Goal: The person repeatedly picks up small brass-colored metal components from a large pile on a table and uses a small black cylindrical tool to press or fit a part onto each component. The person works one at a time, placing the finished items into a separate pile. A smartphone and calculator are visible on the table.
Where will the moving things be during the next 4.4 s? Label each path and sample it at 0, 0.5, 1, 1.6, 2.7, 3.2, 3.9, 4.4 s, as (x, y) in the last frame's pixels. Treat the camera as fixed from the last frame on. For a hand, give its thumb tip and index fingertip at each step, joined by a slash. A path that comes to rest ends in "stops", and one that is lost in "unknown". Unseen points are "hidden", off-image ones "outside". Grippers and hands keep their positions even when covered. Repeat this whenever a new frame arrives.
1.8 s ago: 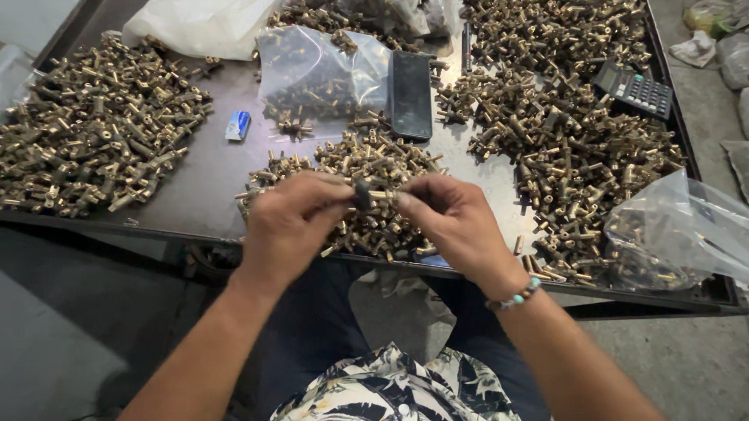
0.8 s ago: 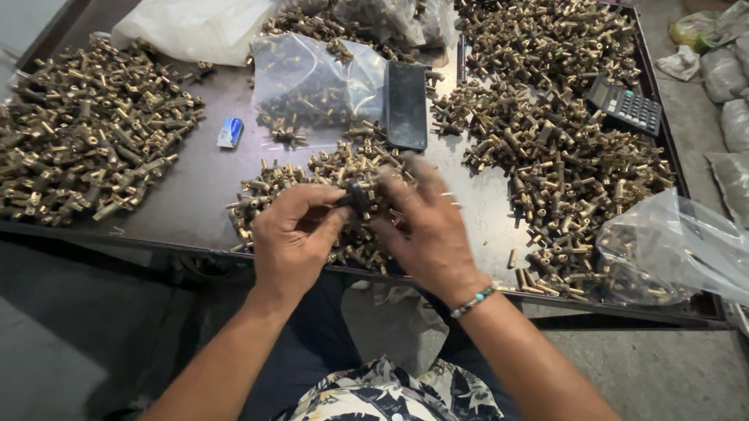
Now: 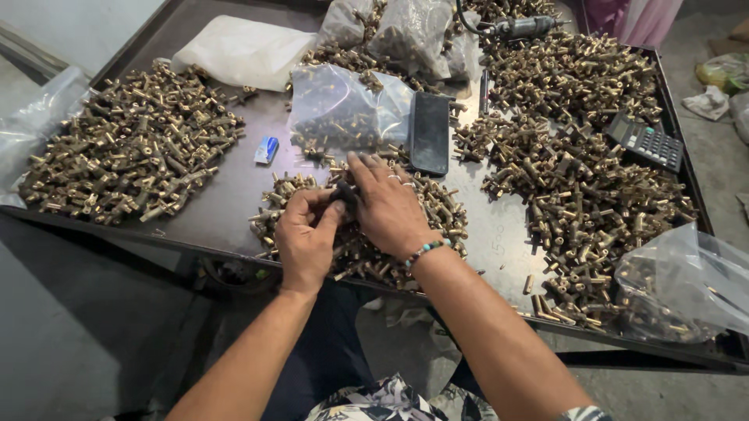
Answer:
small black cylindrical tool: (343, 193) (367, 195) (406, 229) (432, 260) (440, 264) (427, 266) (377, 227) (434, 249)
small brass component: hidden hidden hidden (544, 236) (460, 265) (442, 265) hidden hidden
left hand: (340, 204)/(334, 197) (360, 210)/(353, 197) (393, 239)/(393, 228) (418, 268)/(419, 256) (423, 270)/(427, 255) (415, 272)/(420, 257) (367, 238)/(365, 225) (418, 258)/(420, 241)
right hand: (350, 195)/(352, 150) (516, 219)/(526, 197) (504, 274)/(504, 251) (542, 244)/(552, 238) (467, 269)/(468, 262) (454, 268)/(452, 265) (468, 238)/(483, 214) (478, 254)/(481, 245)

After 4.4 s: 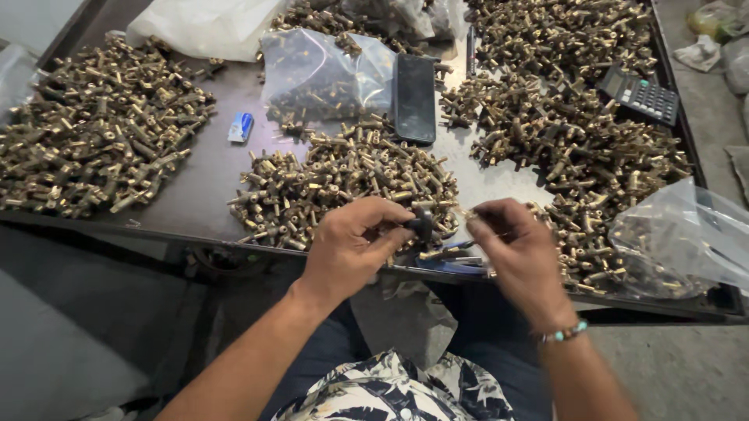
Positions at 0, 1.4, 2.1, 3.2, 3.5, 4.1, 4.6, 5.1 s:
small black cylindrical tool: (423, 225) (353, 193) (391, 216) (435, 227) (439, 233) (423, 239) (356, 198) (378, 209)
small brass component: (472, 218) (398, 187) hidden hidden hidden hidden hidden hidden
small brass component: hidden hidden (499, 238) (462, 224) (455, 232) (440, 239) (386, 191) hidden
left hand: (406, 235)/(408, 217) (343, 204)/(338, 192) (377, 225)/(374, 210) (420, 237)/(422, 218) (424, 244)/(426, 225) (408, 247)/(410, 232) (347, 208)/(341, 194) (366, 220)/(363, 205)
right hand: (469, 226)/(472, 217) (412, 202)/(418, 173) (499, 253)/(513, 237) (481, 221)/(466, 224) (468, 230)/(456, 235) (448, 232)/(442, 248) (405, 194)/(411, 174) (533, 224)/(538, 211)

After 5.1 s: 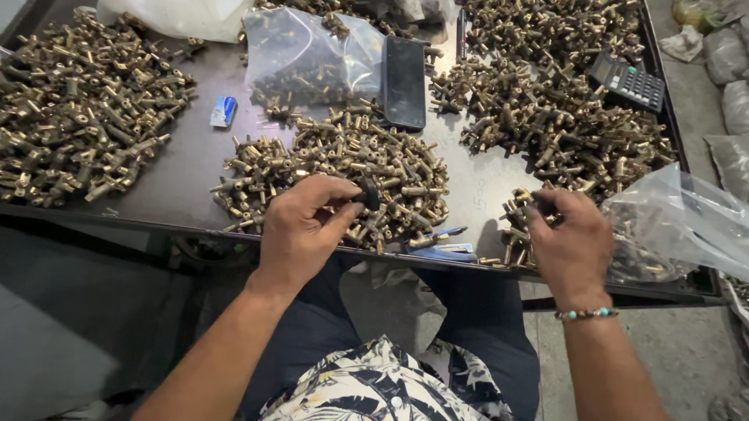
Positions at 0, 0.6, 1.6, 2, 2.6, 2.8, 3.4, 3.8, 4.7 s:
small black cylindrical tool: (369, 195) (405, 213) (420, 234) (421, 238) (357, 200) (370, 204) (400, 220) (434, 220) (422, 231)
small brass component: (538, 206) (484, 202) (436, 233) (437, 233) (418, 190) hidden hidden hidden hidden
small brass component: hidden hidden hidden hidden hidden hidden (502, 203) (464, 221) (442, 231)
left hand: (357, 207)/(354, 192) (391, 224)/(391, 206) (406, 234)/(411, 224) (398, 249)/(404, 236) (348, 212)/(343, 197) (360, 214)/(355, 200) (385, 230)/(385, 215) (415, 229)/(417, 213) (408, 239)/(413, 220)
right hand: (525, 210)/(530, 197) (485, 209)/(493, 200) (446, 242)/(436, 232) (445, 229)/(439, 256) (417, 200)/(435, 160) (499, 201)/(507, 176) (500, 199)/(507, 193) (479, 227)/(472, 216) (447, 246)/(446, 230)

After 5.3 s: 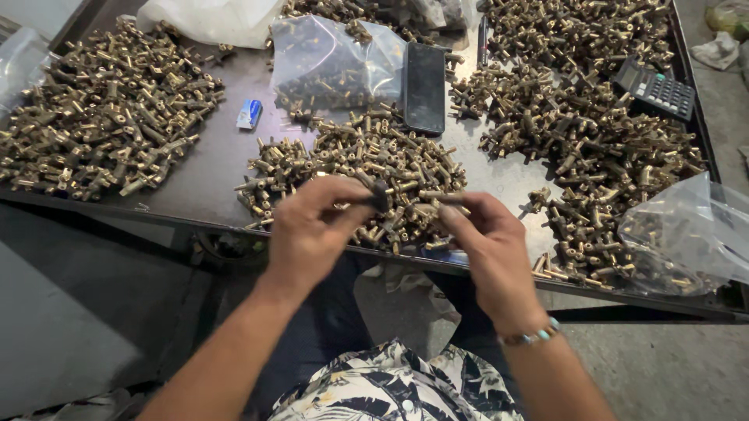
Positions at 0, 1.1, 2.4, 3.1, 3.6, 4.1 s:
small black cylindrical tool: (378, 199) (420, 217) (424, 239) (364, 192) (373, 205) (394, 211)
small brass component: hidden (513, 190) (441, 238) (418, 182) hidden hidden
left hand: (370, 208)/(369, 194) (405, 226)/(404, 210) (414, 230)/(417, 226) (355, 207)/(354, 191) (359, 215)/(356, 200) (381, 221)/(378, 206)
right hand: (446, 208)/(442, 199) (507, 202)/(517, 191) (451, 250)/(447, 230) (430, 188)/(427, 194) (458, 185)/(468, 165) (548, 210)/(563, 196)

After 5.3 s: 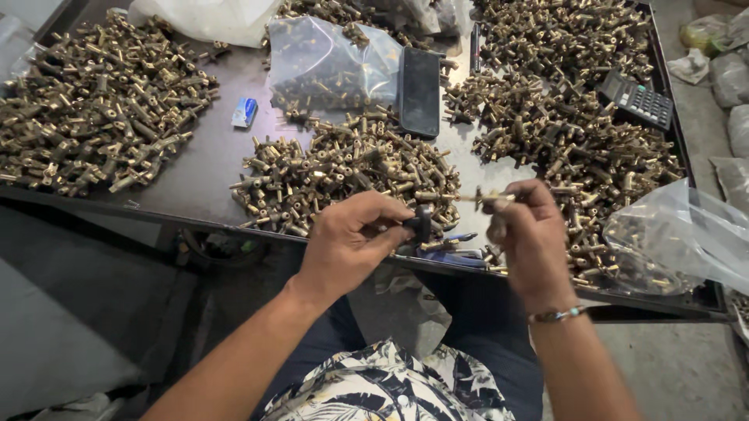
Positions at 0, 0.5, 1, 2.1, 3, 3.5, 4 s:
small black cylindrical tool: (421, 223) (422, 215) (430, 232) (339, 191) (373, 219) (391, 214) (416, 227)
small brass component: (482, 199) (451, 214) (445, 231) (380, 161) hidden hidden hidden
small brass component: hidden hidden hidden hidden (499, 228) (458, 219) (442, 227)
left hand: (406, 233)/(406, 216) (406, 227)/(408, 211) (410, 236)/(414, 219) (328, 201)/(323, 189) (362, 229)/(358, 219) (379, 225)/(379, 212) (398, 235)/(403, 217)
right hand: (501, 202)/(508, 194) (470, 222)/(459, 214) (457, 235)/(448, 224) (402, 177)/(413, 135) (505, 238)/(508, 228) (474, 227)/(464, 219) (457, 233)/(446, 230)

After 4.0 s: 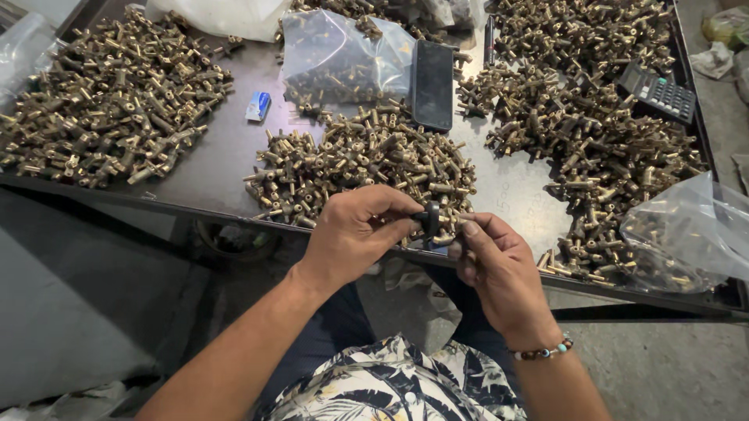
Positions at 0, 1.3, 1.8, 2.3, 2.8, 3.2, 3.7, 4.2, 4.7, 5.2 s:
small black cylindrical tool: (429, 219) (367, 188) (388, 193) (396, 208) (450, 228) (448, 235) (439, 239) (374, 197) (390, 199) (409, 209)
small brass component: (455, 220) (406, 155) hidden hidden hidden hidden hidden hidden hidden hidden
small brass component: hidden hidden hidden (537, 232) (477, 227) (464, 238) (454, 240) (386, 170) hidden hidden
small brass component: hidden hidden hidden hidden hidden hidden hidden hidden (580, 186) (516, 193)
left hand: (412, 227)/(417, 209) (354, 198)/(351, 185) (376, 204)/(374, 192) (383, 217)/(383, 204) (430, 239)/(434, 224) (430, 245)/(433, 230) (418, 245)/(424, 230) (364, 207)/(360, 192) (380, 208)/(378, 195) (396, 220)/(396, 205)
right hand: (471, 226)/(460, 223) (413, 197)/(432, 145) (565, 247)/(580, 235) (527, 237)/(540, 227) (500, 234)/(493, 224) (477, 248)/(475, 234) (465, 240)/(457, 237) (409, 172)/(425, 127) (578, 195)/(593, 171) (520, 202)/(525, 196)

